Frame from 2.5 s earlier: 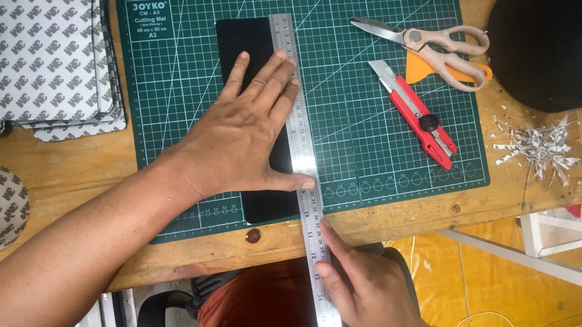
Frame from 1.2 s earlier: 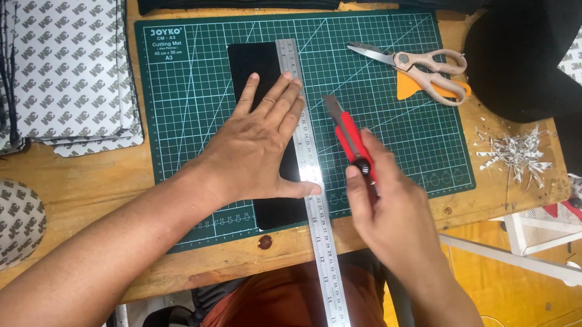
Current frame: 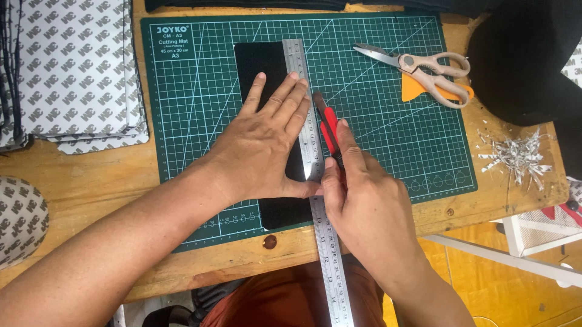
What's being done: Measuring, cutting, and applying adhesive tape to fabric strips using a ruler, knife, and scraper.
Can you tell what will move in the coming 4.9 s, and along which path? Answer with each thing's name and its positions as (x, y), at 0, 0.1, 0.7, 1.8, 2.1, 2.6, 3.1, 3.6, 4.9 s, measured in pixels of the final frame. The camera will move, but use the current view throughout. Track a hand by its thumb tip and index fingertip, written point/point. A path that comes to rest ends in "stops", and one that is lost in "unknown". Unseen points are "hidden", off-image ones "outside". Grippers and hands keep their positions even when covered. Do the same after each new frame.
red utility knife: (333, 138) (332, 138) (328, 140) (333, 174) (336, 189) (341, 211) (345, 239) (349, 260) (403, 159)
right hand: (330, 166)/(341, 123) (327, 167)/(340, 125) (320, 172)/(328, 129) (329, 217)/(334, 170) (332, 234)/(337, 186) (336, 258)/(342, 208) (339, 290)/(347, 238) (343, 310)/(350, 262) (364, 198)/(387, 161)

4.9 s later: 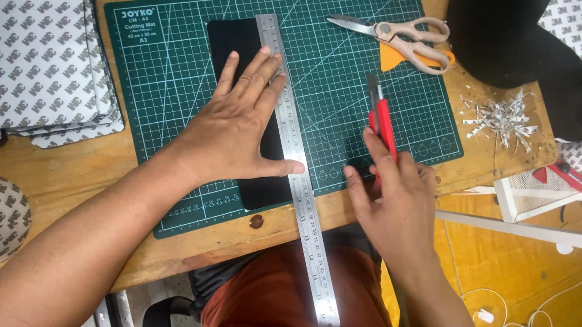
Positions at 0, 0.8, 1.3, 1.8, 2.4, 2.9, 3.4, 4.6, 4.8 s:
red utility knife: (382, 127) (421, 102) (419, 81) (418, 75) (437, 83) (393, 96) (399, 99) stops
thin white tape trimming: hidden (351, 119) (350, 97) (352, 83) (356, 91) (326, 72) (351, 80) (515, 99) (508, 98)
left hand: (303, 172)/(287, 71) (298, 124)/(283, 75) (301, 93)/(299, 77) (288, 64)/(290, 71) (295, 54)/(298, 57) (303, 37)/(298, 43) (316, 62)/(309, 62) (317, 103)/(308, 100) (313, 105)/(303, 105)
right hand: (346, 172)/(366, 131) (395, 143)/(407, 101) (395, 129)/(400, 94) (404, 110)/(402, 90) (417, 118)/(414, 95) (388, 110)/(409, 75) (382, 108)/(378, 101) (530, 116)/(523, 115) (513, 112)/(514, 114)

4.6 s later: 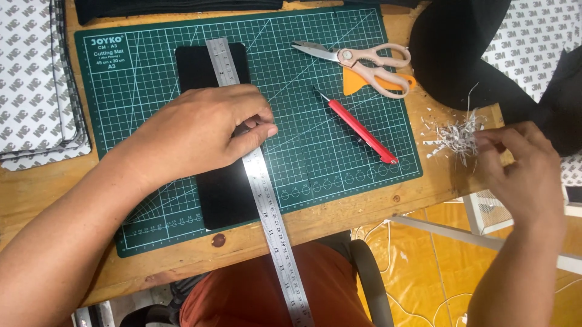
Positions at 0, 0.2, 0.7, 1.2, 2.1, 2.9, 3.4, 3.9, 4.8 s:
steel ruler: (259, 182) (259, 182) (259, 182) (259, 182) (279, 186) (314, 135) (305, 118) stops
black fabric strip: (224, 138) (224, 138) (224, 138) (224, 138) (224, 138) (203, 142) (190, 137) (188, 137) (193, 147)
orange plastic scraper: (367, 82) (367, 82) (367, 82) (367, 82) (367, 82) (367, 82) (367, 82) (360, 78) (356, 89)
left hand: (271, 133)/(265, 129) (268, 135)/(261, 133) (203, 132)/(198, 126) (203, 160)/(201, 145) (219, 146)/(193, 93) (205, 154)/(203, 116) (194, 151)/(191, 121) (194, 151)/(185, 116) (197, 156)/(181, 130)
right hand: (485, 141)/(479, 138) (471, 135)/(472, 137) (475, 138)/(469, 129) (490, 146)/(489, 132) (320, 256)/(322, 215) (379, 193)/(381, 176) (387, 162)/(407, 157) (365, 101)/(362, 75) (358, 104)/(354, 94)

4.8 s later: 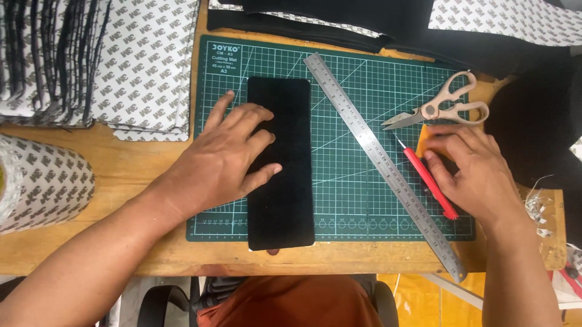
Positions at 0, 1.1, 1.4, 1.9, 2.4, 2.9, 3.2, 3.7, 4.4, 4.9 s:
orange plastic scraper: (429, 143) (455, 154) (460, 158) (466, 157) (470, 165) (469, 164) (473, 165) (469, 173) (468, 170) (473, 168)
left hand: (279, 170)/(270, 143) (274, 163)/(271, 132) (272, 154)/(270, 123) (274, 159)/(273, 121) stops
right hand: (429, 156)/(427, 146) (451, 161)/(473, 165) (461, 163)/(476, 159) (463, 164)/(477, 153) (466, 163)/(485, 149) (471, 165)/(483, 148) (462, 166)/(485, 155) (473, 168)/(481, 150) (466, 166)/(482, 158) (473, 171)/(488, 158)

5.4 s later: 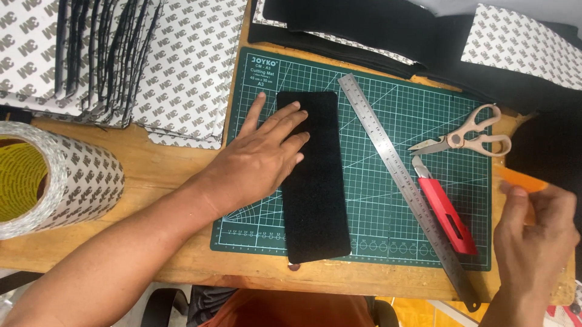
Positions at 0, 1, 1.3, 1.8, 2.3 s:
orange plastic scraper: (524, 190) (332, 143) (335, 171) (343, 195) (314, 162)
left hand: (302, 159)/(308, 135) (314, 124)/(321, 111) (319, 130)/(321, 106) (315, 122)/(322, 101) (309, 122)/(317, 104)
right hand: (518, 187)/(527, 194) (330, 165)/(322, 145) (334, 196)/(329, 179) (349, 221)/(334, 183) (316, 186)/(310, 158)

